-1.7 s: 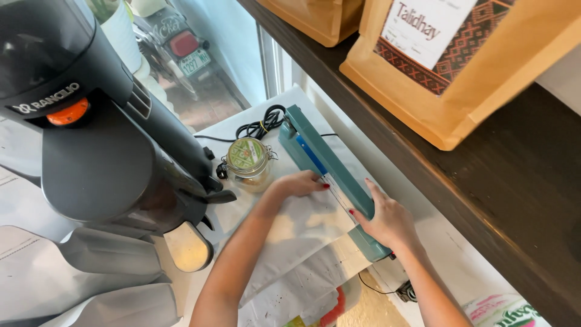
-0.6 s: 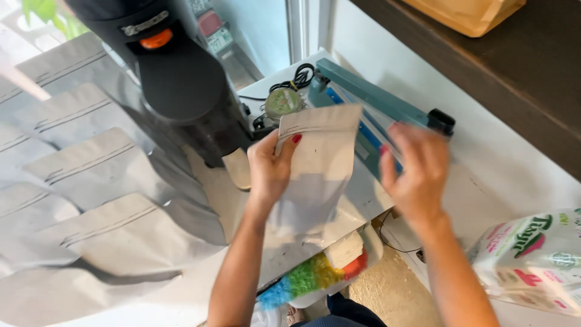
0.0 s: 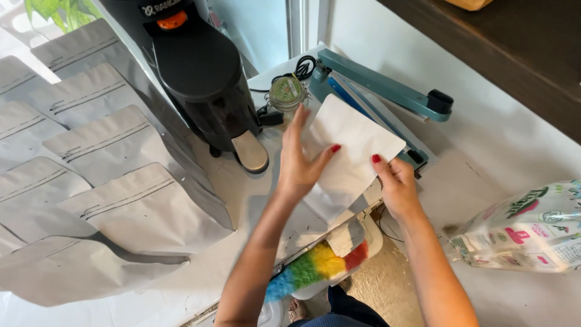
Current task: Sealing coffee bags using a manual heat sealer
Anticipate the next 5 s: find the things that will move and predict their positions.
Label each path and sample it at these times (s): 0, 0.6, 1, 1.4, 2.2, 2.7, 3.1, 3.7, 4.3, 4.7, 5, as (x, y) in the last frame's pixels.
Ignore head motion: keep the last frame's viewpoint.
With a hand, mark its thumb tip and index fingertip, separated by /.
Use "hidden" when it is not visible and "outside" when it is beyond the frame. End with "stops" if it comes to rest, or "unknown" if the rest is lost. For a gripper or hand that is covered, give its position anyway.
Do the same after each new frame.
white coffee pouch: (345, 159) (340, 143) (340, 151) (341, 151) (338, 158) (337, 161) (336, 156) (350, 140) (348, 143) (336, 141) (337, 142)
teal heat sealer arm: (383, 86) (383, 86) (383, 86) (383, 86) (379, 86) (365, 99) (362, 105) (373, 90) (378, 81) stops
left hand: (337, 148)/(310, 110) (348, 110)/(344, 115) (352, 117)/(350, 124) (355, 119)/(353, 126) (354, 118)/(353, 125) (356, 118)/(352, 125) (358, 117)/(354, 125) (363, 116)/(357, 119) (357, 124)/(353, 135) (333, 110)/(328, 130) (333, 111)/(327, 131)
right hand: (377, 160)/(374, 179) (368, 144)/(358, 149) (378, 135)/(365, 138) (375, 136)/(362, 138) (426, 79)/(417, 79) (388, 117)/(395, 97) (382, 125)/(396, 107) (410, 82)/(405, 79) (455, 151)/(468, 141) (413, 179)/(418, 175) (414, 177)/(417, 176)

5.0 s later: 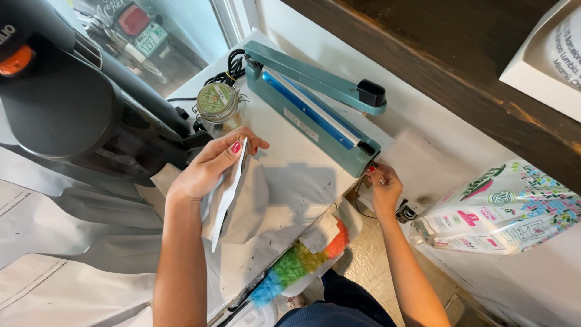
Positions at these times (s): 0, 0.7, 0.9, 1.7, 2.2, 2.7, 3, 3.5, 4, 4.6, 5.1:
white coffee pouch: (236, 198) (214, 213) (220, 215) outside outside outside outside outside hidden hidden hidden
left hand: (239, 146)/(243, 166) (219, 274)/(202, 165) (218, 228)/(210, 222) (172, 316)/outside outside outside outside outside outside outside outside
right hand: (372, 168)/(375, 166) (346, 201)/(356, 189) (289, 220)/(295, 204) (194, 277)/(201, 287) outside outside outside outside outside outside outside

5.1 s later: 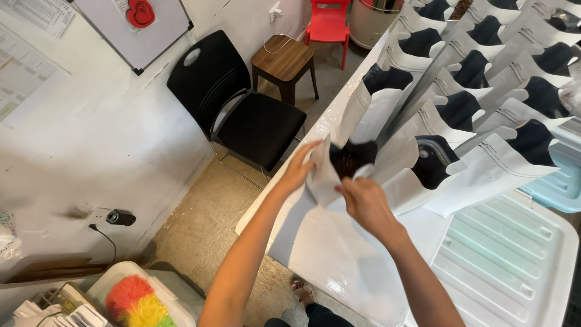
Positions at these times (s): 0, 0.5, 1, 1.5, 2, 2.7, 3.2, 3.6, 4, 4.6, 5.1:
white coffee pouch: (340, 173) (337, 233) (331, 242) (334, 254) (348, 256) (349, 255) (267, 266) outside outside outside outside
left hand: (313, 164)/(319, 141) (312, 243)/(317, 243) (287, 223)/(298, 213) (322, 273)/(305, 242) (324, 253)/(326, 258) (338, 256)/(333, 245) (255, 264)/(226, 243) (118, 325)/outside outside outside outside
right hand: (341, 187)/(348, 196) (358, 242)/(360, 249) (356, 258)/(379, 236) (351, 215)/(348, 204) (362, 263)/(360, 263) (354, 251)/(359, 240) (272, 247)/(285, 253) outside outside outside outside

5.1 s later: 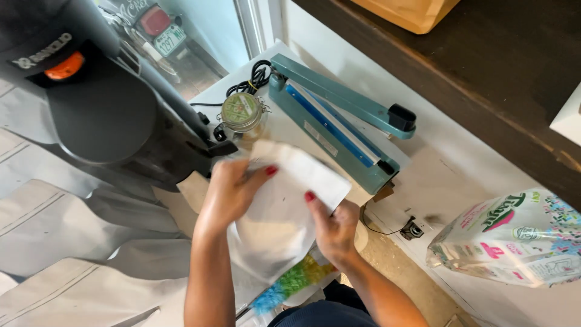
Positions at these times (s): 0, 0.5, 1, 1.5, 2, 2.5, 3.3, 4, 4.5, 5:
white coffee pouch: (281, 204) (306, 171) (303, 170) (300, 175) (302, 180) (303, 181) (303, 180) (304, 175) (304, 180) (298, 185)
teal heat sealer arm: (342, 96) (342, 96) (342, 96) (342, 96) (342, 96) (342, 96) (342, 96) (337, 100) (330, 111) (323, 115)
left hand: (273, 171)/(258, 186) (317, 133)/(314, 132) (307, 131)/(298, 135) (314, 130)/(313, 135) (299, 157)/(313, 148) (326, 140)/(321, 142) (322, 138)/(322, 138) (324, 136)/(325, 136) (324, 138)/(322, 138) (326, 141)/(323, 141)
right hand: (310, 201)/(313, 189) (340, 148)/(335, 151) (339, 151)/(335, 150) (341, 150)/(336, 149) (345, 151)/(338, 153) (343, 151)/(337, 155) (422, 149)/(417, 152) (371, 94)/(360, 88) (360, 133)/(362, 113) (348, 150)/(362, 116)

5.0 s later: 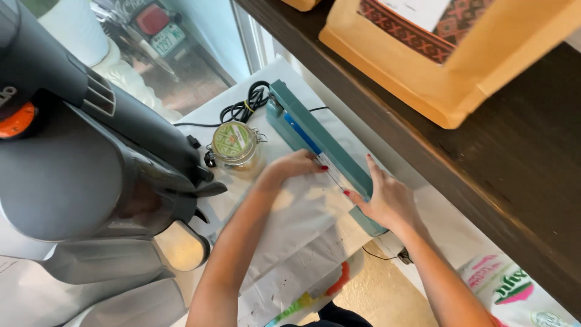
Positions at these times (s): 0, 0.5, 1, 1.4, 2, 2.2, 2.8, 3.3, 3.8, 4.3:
white coffee pouch: (295, 218) (296, 213) (303, 224) (288, 256) (279, 308) (292, 294) (294, 260) (294, 243) (302, 222) (304, 219)
teal heat sealer arm: (325, 147) (325, 147) (341, 137) (348, 142) stops
left hand: (327, 172)/(324, 170) (328, 171)/(324, 169) (322, 179)/(321, 178) (281, 201)/(281, 207) outside outside/(231, 290) (312, 201)/(306, 201) (317, 167)/(316, 169) (324, 171)/(319, 174) (329, 168)/(328, 171)
right hand: (351, 195)/(368, 157) (347, 195)/(365, 161) (398, 171)/(415, 156) (374, 260)/(378, 247) (276, 315)/(286, 296) (308, 308)/(309, 298) (335, 233)/(331, 225) (336, 207)/(328, 202) (331, 199)/(330, 197) (346, 193)/(336, 192)

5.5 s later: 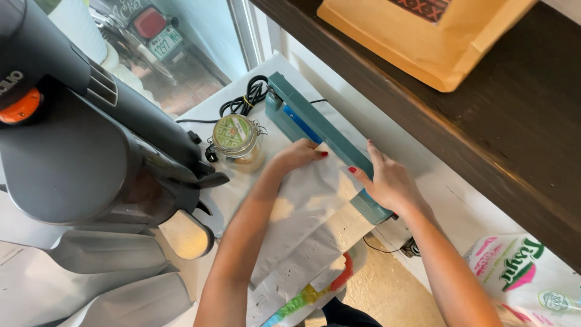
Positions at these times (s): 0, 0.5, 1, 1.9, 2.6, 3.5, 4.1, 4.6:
white coffee pouch: (301, 207) (302, 209) (304, 207) (291, 286) outside outside outside outside
teal heat sealer arm: (327, 136) (326, 137) (329, 137) (344, 140) (344, 140) (344, 140) (344, 140) hidden
left hand: (328, 157)/(326, 159) (329, 159)/(325, 160) (328, 159)/(322, 159) (301, 243)/(293, 249) outside (224, 292)/(227, 301) outside outside
right hand: (355, 170)/(371, 144) (346, 177)/(369, 148) (349, 179)/(366, 151) (372, 239)/(366, 220) (287, 314)/(298, 317) (195, 324)/outside (266, 324)/(263, 310) outside

